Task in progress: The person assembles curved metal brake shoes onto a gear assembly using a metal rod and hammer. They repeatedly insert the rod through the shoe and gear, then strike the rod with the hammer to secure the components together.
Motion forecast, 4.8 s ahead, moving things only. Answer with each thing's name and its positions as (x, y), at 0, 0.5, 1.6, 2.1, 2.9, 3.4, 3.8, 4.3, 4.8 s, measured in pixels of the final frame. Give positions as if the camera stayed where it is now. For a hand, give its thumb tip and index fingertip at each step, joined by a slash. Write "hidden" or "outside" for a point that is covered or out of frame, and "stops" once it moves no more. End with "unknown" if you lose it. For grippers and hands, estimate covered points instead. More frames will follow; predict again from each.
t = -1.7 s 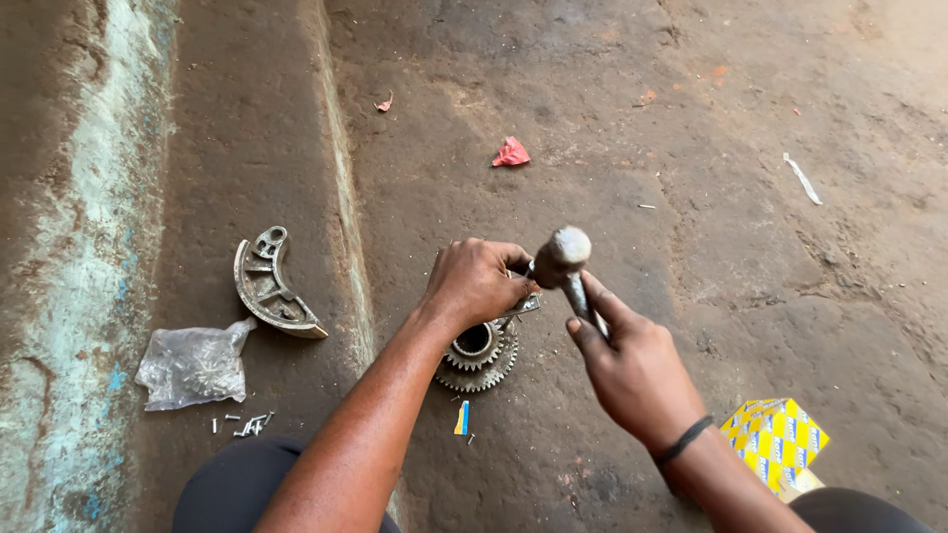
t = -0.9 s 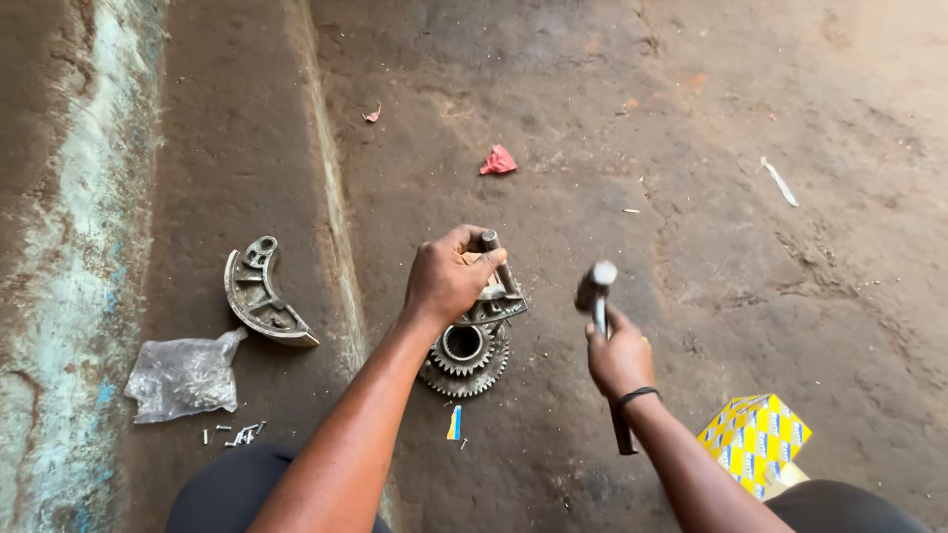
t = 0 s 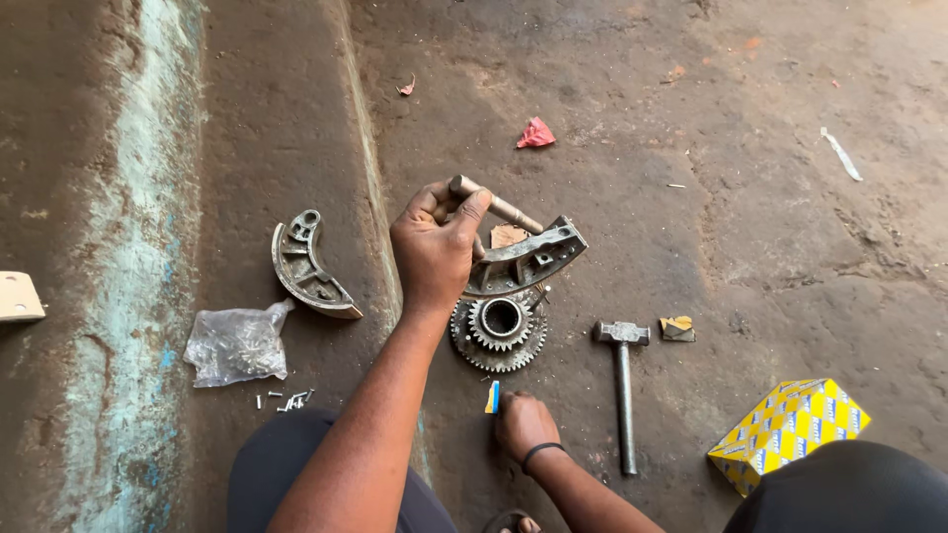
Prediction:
curved metal brake shoe: (521, 264) (515, 250) (519, 256) (520, 257) (520, 254) (548, 271) stops
metal punch rod: (496, 206) (478, 194) (476, 212) (479, 210) (481, 206) (543, 229) (537, 232) (546, 239) (540, 243)
left hand: (479, 196)/(476, 192) (443, 180)/(442, 184) (442, 204)/(445, 213) (445, 200)/(448, 207) (457, 198)/(455, 200) (545, 223)/(535, 215) (535, 225)/(527, 220) (551, 237)/(544, 230) (546, 231)/(527, 221)
right hand: (497, 403)/(496, 398) (542, 327)/(535, 317) (575, 263)/(582, 253) (573, 270)/(574, 256) (563, 273)/(555, 270) (556, 275)/(540, 282) (556, 278)/(545, 282) (549, 284)/(546, 285) (546, 285)/(548, 279)

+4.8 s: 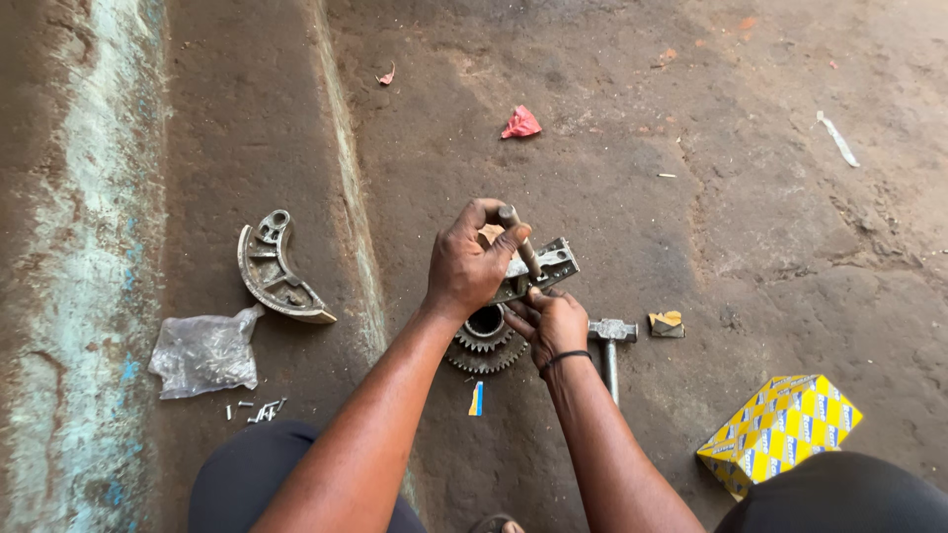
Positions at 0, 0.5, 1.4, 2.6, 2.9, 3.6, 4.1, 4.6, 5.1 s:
steel hammer: (612, 357) (612, 357) (611, 347) (611, 260) (845, 101) (604, 260) (658, 196) (626, 194) (622, 243)
curved metal brake shoe: (536, 269) (543, 266) (550, 262) (552, 261) (554, 262) (541, 262) (550, 262) (550, 258) (552, 237)
metal punch rod: (520, 241) (532, 238) (544, 249) (546, 253) (550, 250) (536, 253) (541, 248) (547, 251) (539, 250)
left hand: (526, 229)/(507, 218) (540, 248)/(533, 224) (553, 261)/(543, 245) (552, 267)/(542, 253) (552, 267)/(543, 251) (552, 271)/(540, 258) (547, 262)/(530, 253) (553, 265)/(547, 252) (554, 257)/(541, 245)
right hand: (531, 282)/(533, 276) (530, 281)/(527, 273) (587, 342)/(620, 333) (597, 296)/(606, 235) (748, 224)/(830, 125) (619, 283)/(623, 221) (647, 258)/(665, 196) (625, 267)/(643, 185) (630, 290)/(640, 250)

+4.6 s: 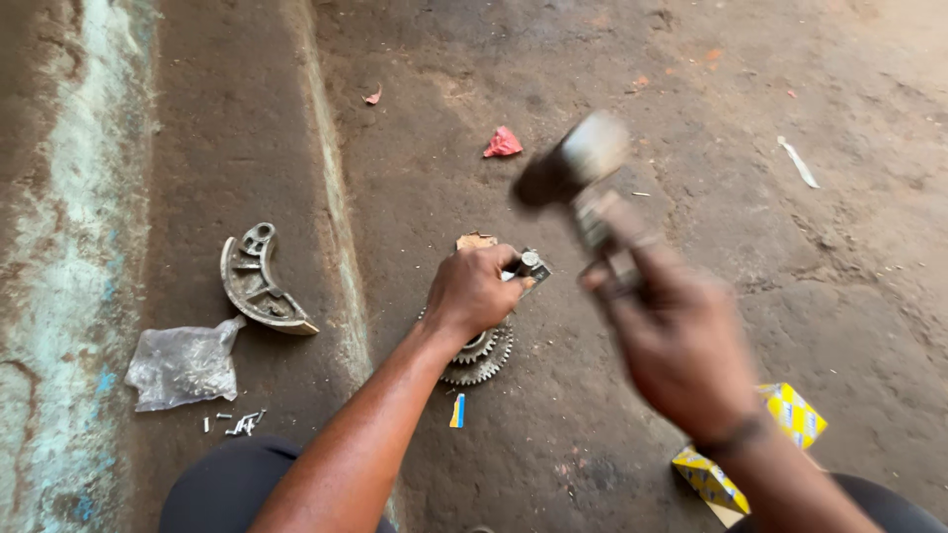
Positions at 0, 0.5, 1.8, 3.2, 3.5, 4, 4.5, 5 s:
steel hammer: (587, 204) (595, 255) (575, 426) stops
curved metal brake shoe: (529, 271) (530, 251) (508, 292) (471, 293) (499, 278) (511, 272) (513, 273) (539, 270)
metal punch rod: (526, 264) (518, 263) (490, 255) (415, 236) (422, 227) (435, 231) (438, 233) (487, 247)
left hand: (531, 277)/(525, 265) (533, 269)/(520, 258) (487, 246)/(481, 247) (394, 224)/(393, 216) (388, 217)/(393, 210) (398, 217)/(412, 220) (402, 218)/(416, 221) (471, 234)/(467, 225)
right hand: (594, 276)/(610, 200) (604, 301)/(614, 263) (540, 270)/(530, 281) (477, 338)/(477, 332) (510, 316)/(501, 309) (518, 314)/(512, 310) (522, 315)/(526, 294) (530, 290)/(530, 290)

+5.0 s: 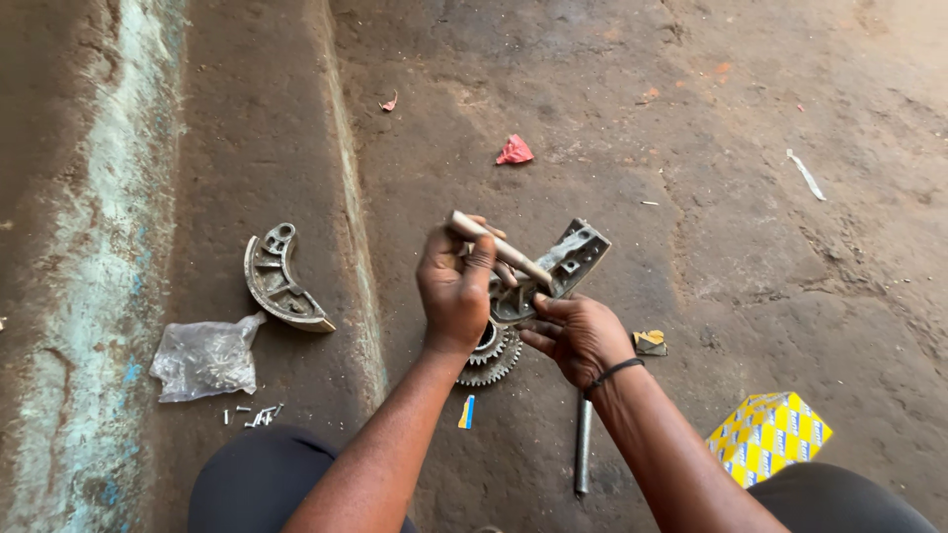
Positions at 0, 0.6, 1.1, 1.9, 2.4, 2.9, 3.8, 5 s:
steel hammer: (584, 422) (584, 422) (584, 422) (584, 422) (584, 422) (584, 422) (618, 330) (594, 253)
metal punch rod: (502, 250) (513, 257) (517, 254) (517, 258) (527, 262) (531, 268) stops
left hand: (487, 238)/(483, 229) (518, 245)/(513, 237) (522, 243)/(515, 243) (524, 246)/(514, 244) (538, 281)/(527, 246) (531, 293)/(526, 261) (534, 293)/(529, 264) (530, 294)/(527, 272)
right hand: (541, 294)/(540, 294) (539, 291)/(543, 281) (535, 294)/(538, 288) (534, 290)/(538, 282) (533, 292)/(538, 280) (528, 285)/(532, 275) (592, 315)/(600, 339) (599, 277)/(603, 225)

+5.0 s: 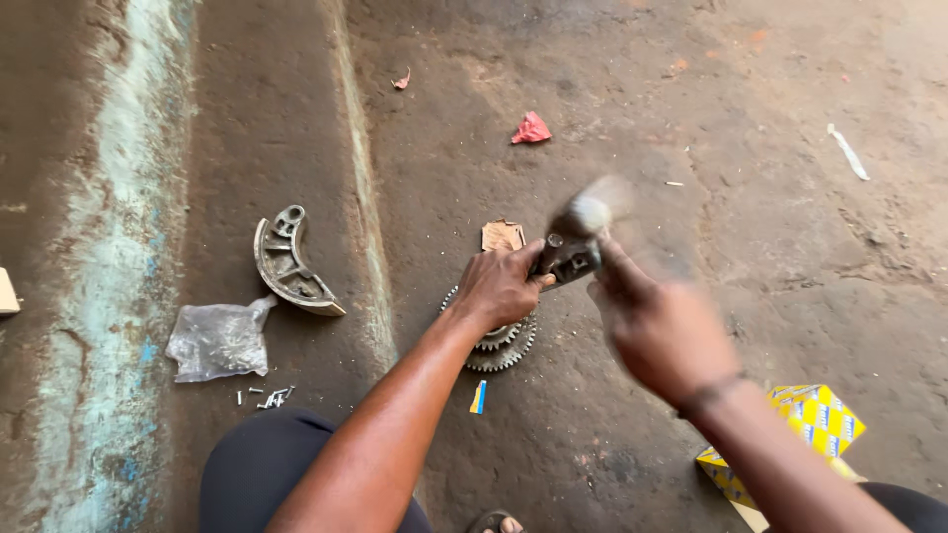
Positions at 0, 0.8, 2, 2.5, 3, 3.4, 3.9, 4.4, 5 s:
steel hammer: (601, 241) (596, 239) (657, 234) (710, 137) (635, 271) (597, 360) (551, 352) stops
curved metal brake shoe: (566, 264) (560, 266) (565, 258) (569, 256) (546, 252) (529, 254) (396, 180) (407, 185) (413, 201)
metal punch rod: (548, 253) (539, 255) (534, 245) (540, 256) (513, 236) (508, 252) (376, 179) (369, 188) (368, 202)
left hand: (544, 279)/(541, 255) (548, 275)/(539, 255) (546, 270)/(535, 251) (548, 278)/(538, 260) (534, 257)/(518, 242) (529, 260)/(518, 249) (352, 167)/(378, 151) (362, 166)/(387, 152) (375, 181)/(393, 174)
right hand: (615, 262)/(621, 206) (589, 270)/(599, 214) (618, 261)/(628, 208) (641, 203)/(662, 145) (618, 289)/(627, 263) (612, 372)/(611, 364) (546, 311)/(557, 293) (511, 275)/(512, 286) (543, 282)/(520, 300)

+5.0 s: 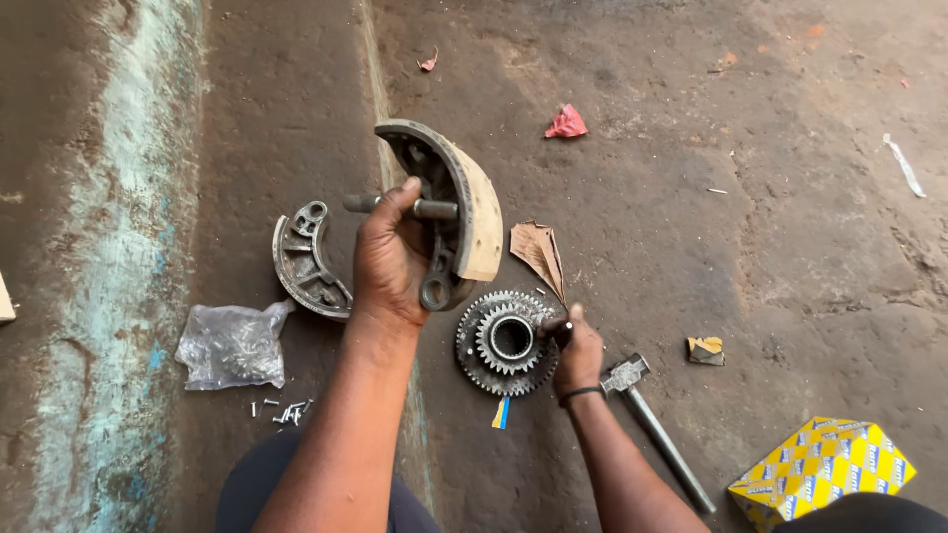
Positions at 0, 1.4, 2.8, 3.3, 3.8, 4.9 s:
curved metal brake shoe: (449, 207) (555, 235) (513, 222) (527, 229) (552, 234) (602, 249)
metal punch rod: (400, 206) (513, 226) (472, 216) (488, 219) (515, 224) (568, 268)
left hand: (409, 184)/(428, 175) (528, 201)/(552, 211) (485, 189)/(503, 193) (507, 199)/(520, 217) (536, 205)/(547, 226) (604, 277)/(593, 248)
right hand: (573, 292)/(547, 309) (602, 279)/(598, 270) (555, 328)/(562, 322) (566, 306)/(573, 309) (617, 274)/(604, 269) (582, 300)/(576, 294)

